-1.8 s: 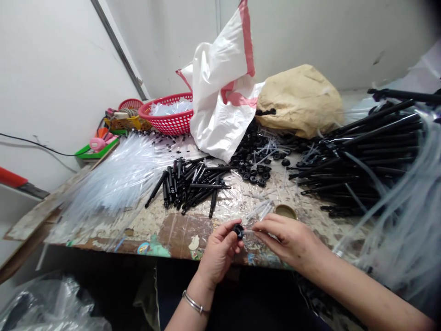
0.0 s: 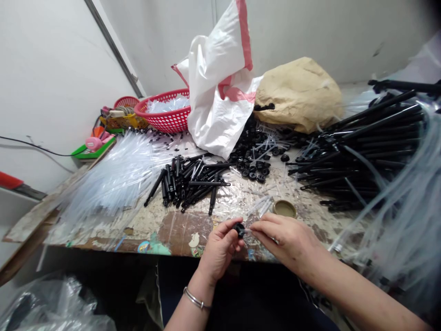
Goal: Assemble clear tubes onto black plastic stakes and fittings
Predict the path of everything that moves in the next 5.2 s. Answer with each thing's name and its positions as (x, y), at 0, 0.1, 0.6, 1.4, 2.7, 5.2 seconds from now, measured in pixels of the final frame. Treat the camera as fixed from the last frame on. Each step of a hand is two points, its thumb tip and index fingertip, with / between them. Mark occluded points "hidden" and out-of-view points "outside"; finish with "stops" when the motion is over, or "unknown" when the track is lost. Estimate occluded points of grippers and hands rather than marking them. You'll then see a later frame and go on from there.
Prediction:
black round fitting: (239, 230) (239, 230) (239, 233) (228, 231) (239, 239) (234, 235)
medium-length clear tube: (249, 230) (248, 230) (234, 219) (215, 204) (211, 236) (216, 234)
black plastic stake: hidden hidden hidden (196, 185) (221, 200) (231, 195)
left hand: (238, 231)/(240, 220) (238, 231)/(240, 220) (237, 233)/(240, 224) (224, 230)/(230, 221) (245, 249)/(240, 232) (236, 248)/(238, 230)
right hand: (257, 231)/(250, 232) (255, 233)/(249, 233) (247, 231)/(246, 238) (204, 181)/(201, 181) (226, 200)/(217, 200) (127, 71)/(125, 75)

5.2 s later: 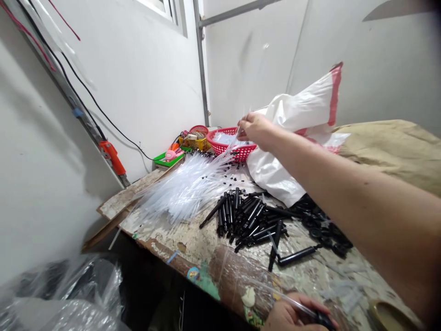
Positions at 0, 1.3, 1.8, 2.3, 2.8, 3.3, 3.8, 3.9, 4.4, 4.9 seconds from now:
black round fitting: (324, 321) (327, 317) (333, 322) (330, 319) (334, 319) (337, 319) (333, 319) (331, 320) (333, 320) (330, 317)
medium-length clear tube: (293, 303) (280, 291) hidden hidden hidden hidden (298, 294) (290, 291) (294, 299) (290, 296)
long clear tube: (238, 138) (246, 162) (336, 201) outside outside outside outside outside outside outside
left hand: outside/(324, 314) outside/(326, 309) outside/(332, 311) outside/(331, 305) (342, 329)/(330, 304) outside/(332, 305) (336, 326)/(326, 301) (336, 326)/(326, 303) (336, 330)/(327, 304) outside/(324, 301)
right hand: (243, 116)/(240, 119) (251, 172)/(252, 170) unknown

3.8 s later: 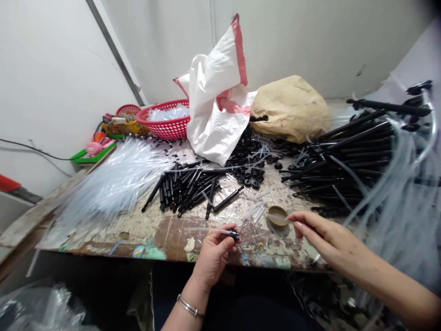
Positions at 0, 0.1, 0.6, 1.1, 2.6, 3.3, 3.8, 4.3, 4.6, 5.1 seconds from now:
black round fitting: (234, 235) (232, 236) (231, 236) (232, 235) (236, 241) (223, 238) (201, 228) (204, 228) (211, 231) (213, 229)
medium-length clear tube: (212, 231) (207, 231) (207, 235) (207, 235) hidden (201, 228) (182, 218) (186, 219) (187, 221) (187, 230)
black plastic stake: (228, 200) (228, 200) (228, 200) (228, 200) (228, 200) (228, 200) (228, 200) (228, 200) (228, 200) (235, 188)
long clear tube: (284, 218) (266, 228) (250, 236) (250, 235) (245, 243) (267, 248) (262, 243) (243, 260) (246, 260) (254, 263)
left hand: (233, 239)/(233, 226) (232, 239)/(232, 227) (230, 241)/(231, 228) (232, 243)/(230, 227) (238, 246)/(238, 231) (219, 233)/(223, 230) (199, 223)/(204, 223) (201, 223)/(206, 223) (208, 224)/(211, 223) (209, 226)/(211, 220)
right hand: (296, 225)/(284, 224) (283, 235)/(270, 230) (262, 241)/(251, 240) (261, 240)/(251, 238) (251, 245)/(244, 250) (286, 256)/(279, 256) (319, 266)/(309, 256) (295, 264)/(287, 256) (234, 209)/(227, 210) (234, 190)/(230, 192)

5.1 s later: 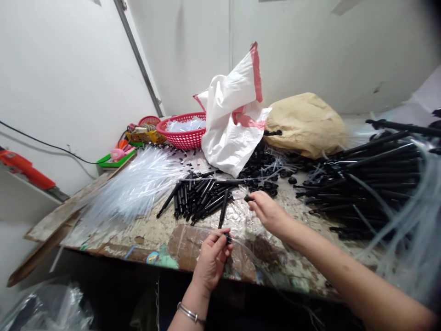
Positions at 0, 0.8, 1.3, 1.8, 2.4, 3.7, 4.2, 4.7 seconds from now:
black round fitting: (228, 240) (245, 242) (254, 242) (250, 242) (250, 245) (253, 243) hidden hidden
medium-length clear tube: (203, 239) (217, 237) (230, 240) (224, 242) (223, 243) (231, 211) hidden hidden
black plastic stake: (249, 200) (329, 237) (341, 236) (296, 257) (288, 254) (272, 277) (340, 262) hidden
long clear tube: (272, 280) (298, 291) (301, 291) hidden hidden (264, 265) hidden hidden
short clear tube: hidden (309, 230) (311, 228) (269, 246) (262, 246) (263, 259) hidden hidden
left hand: (225, 236)/(226, 231) (248, 245)/(242, 231) (254, 244)/(252, 235) (250, 244)/(248, 235) (251, 247)/(248, 238) (254, 241)/(247, 232) unknown
right hand: (250, 202)/(246, 203) (316, 234)/(312, 233) (318, 231)/(315, 226) (282, 247)/(278, 250) (269, 248)/(269, 250) (276, 281)/(267, 267) (373, 225)/(361, 246) unknown

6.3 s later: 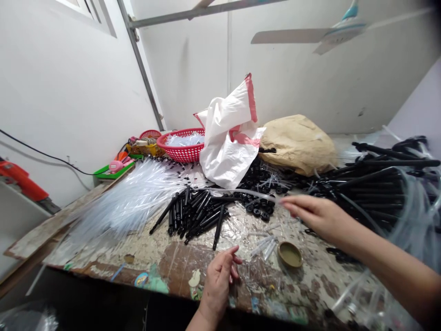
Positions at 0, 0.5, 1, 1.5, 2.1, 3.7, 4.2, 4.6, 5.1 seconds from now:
long clear tube: (265, 197) (236, 274) (262, 227) (309, 232) (318, 243) hidden (304, 259) (303, 259) (257, 267)
black round fitting with clear stem: hidden hidden hidden (287, 193) (279, 196) (238, 263) (241, 261) (245, 266) (233, 258)
left hand: (229, 256)/(238, 249) (232, 260)/(239, 262) (244, 273)/(252, 267) (243, 271)/(250, 266) (241, 268)/(244, 257) (245, 270)/(242, 255) (244, 269)/(243, 252) (248, 275)/(246, 256) (234, 262)/(231, 247)

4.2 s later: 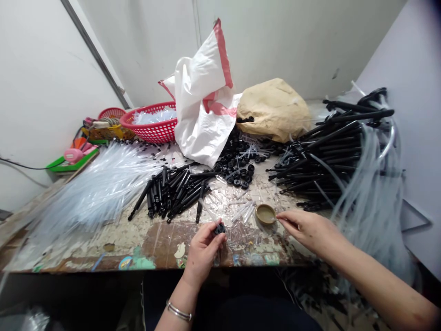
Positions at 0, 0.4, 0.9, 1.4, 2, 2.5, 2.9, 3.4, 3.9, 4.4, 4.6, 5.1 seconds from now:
long clear tube: (276, 217) (275, 217) (233, 231) (225, 230) (228, 233) (226, 233) (226, 236) (226, 238) (227, 238) (255, 257) (253, 260) (242, 246)
black round fitting with clear stem: (220, 229) (224, 233) (213, 228) (212, 230) (212, 232) (212, 233) (214, 235) (217, 237) (219, 236) (200, 231) (206, 231) (208, 231)
left hand: (223, 236)/(222, 221) (227, 239)/(225, 224) (213, 231)/(210, 219) (212, 232)/(211, 223) (213, 234)/(212, 225) (212, 236)/(212, 226) (214, 239)/(214, 228) (218, 241)/(218, 230) (219, 240)/(219, 231) (196, 227)/(199, 224) (202, 228)/(203, 222) (207, 230)/(209, 223)
right hand: (284, 221)/(276, 220) (281, 218)/(276, 218) (240, 236)/(234, 237) (233, 235)/(226, 235) (234, 236)/(228, 236) (234, 237)/(226, 236) (231, 241)/(225, 243) (229, 241)/(227, 248) (229, 241)/(226, 251) (273, 250)/(264, 252) (257, 203)/(252, 209) (233, 176)/(228, 174)

